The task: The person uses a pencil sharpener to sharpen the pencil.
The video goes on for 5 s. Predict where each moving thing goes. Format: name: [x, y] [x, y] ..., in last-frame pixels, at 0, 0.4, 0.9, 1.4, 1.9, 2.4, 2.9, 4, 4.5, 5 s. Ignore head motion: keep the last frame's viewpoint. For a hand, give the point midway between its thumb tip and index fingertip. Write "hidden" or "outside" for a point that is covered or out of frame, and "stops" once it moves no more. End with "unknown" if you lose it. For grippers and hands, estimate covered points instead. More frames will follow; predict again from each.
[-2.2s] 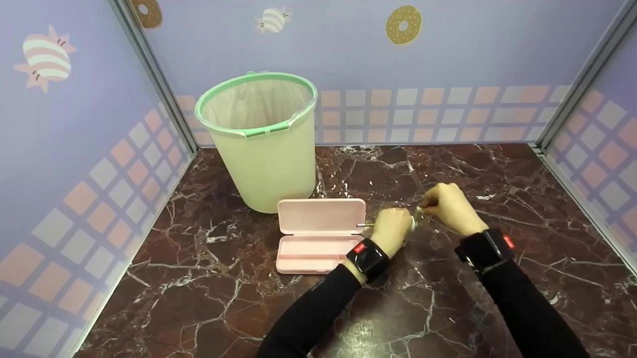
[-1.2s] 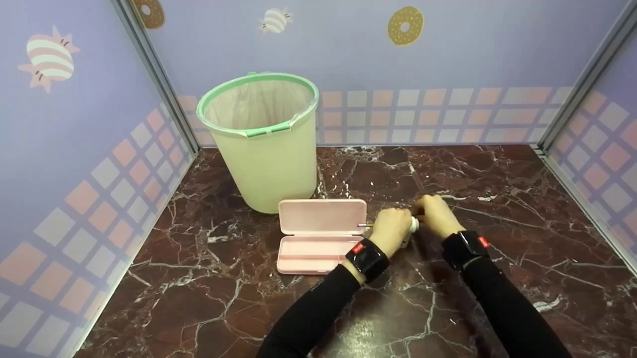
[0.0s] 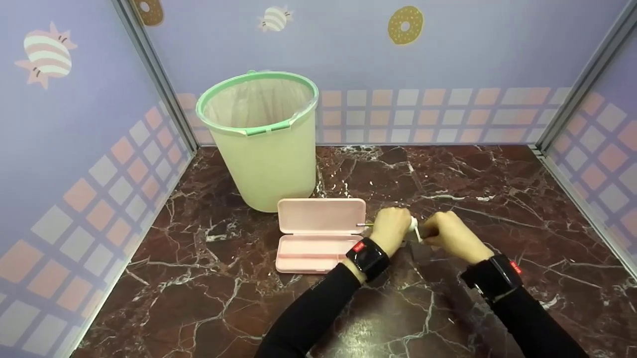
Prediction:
right hand: [422, 239] [420, 220] [416, 205] [411, 207] [413, 218] [416, 238] [421, 241] [412, 204] [411, 214] [412, 230]

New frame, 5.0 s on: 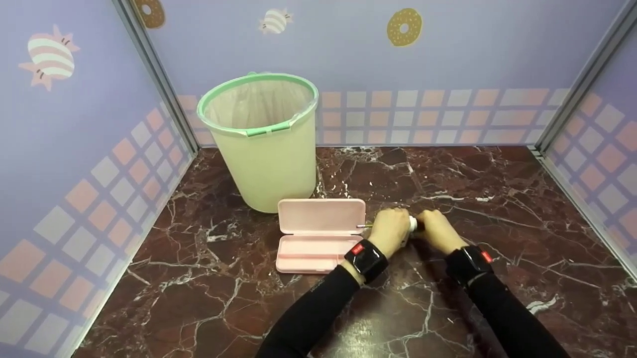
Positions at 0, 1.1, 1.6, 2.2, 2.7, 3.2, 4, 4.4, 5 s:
right hand: [411, 230] [421, 230] [417, 210] [409, 207] [413, 221] [417, 241] [420, 222] [416, 205] [409, 210]

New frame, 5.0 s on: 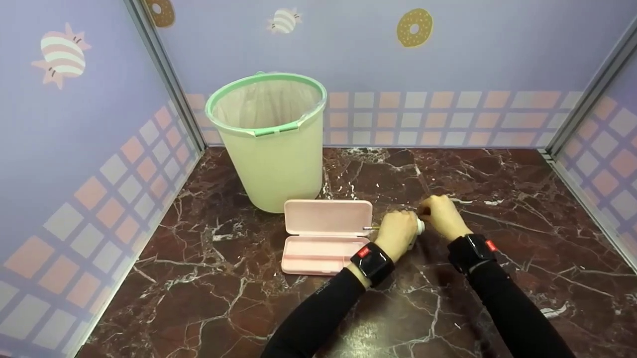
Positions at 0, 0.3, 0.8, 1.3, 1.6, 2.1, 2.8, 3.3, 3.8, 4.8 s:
right hand: [417, 213] [418, 220] [420, 239] [426, 244] [428, 238] [427, 213] [420, 219] [419, 231] [420, 242] [427, 237]

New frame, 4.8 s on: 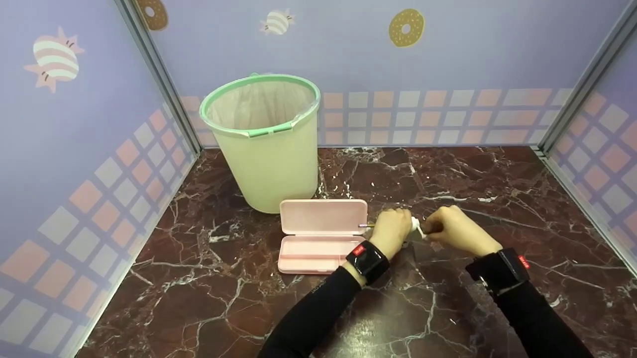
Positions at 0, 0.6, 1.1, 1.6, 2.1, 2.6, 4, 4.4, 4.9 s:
right hand: [421, 234] [420, 211] [416, 203] [411, 210] [413, 215] [414, 234] [420, 209] [418, 204] [412, 206]

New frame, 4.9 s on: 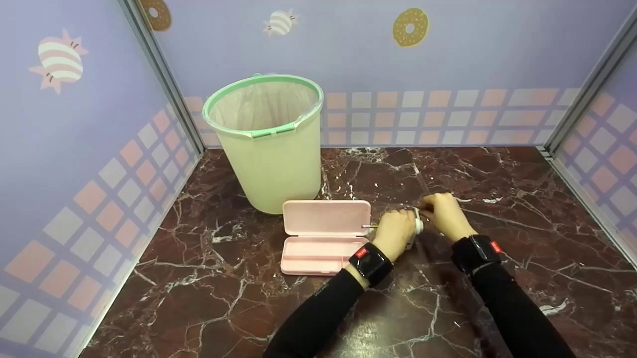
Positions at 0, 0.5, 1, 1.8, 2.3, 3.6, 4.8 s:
right hand: [416, 207] [416, 212] [419, 229] [423, 245] [426, 237] [418, 214] [427, 235]

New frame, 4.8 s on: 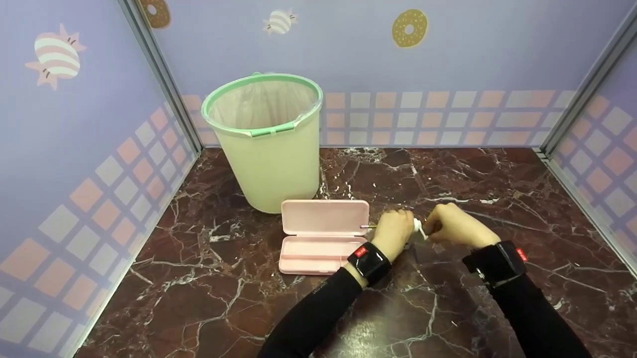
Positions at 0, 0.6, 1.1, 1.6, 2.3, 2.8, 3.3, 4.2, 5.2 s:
white hand-crank pencil sharpener: [412, 229] [411, 228] [412, 229] [412, 229] [409, 230] [404, 230] [398, 230] stops
right hand: [425, 235] [423, 213] [419, 207] [417, 227] [417, 234] [415, 235] [399, 218] [392, 223] [393, 223]

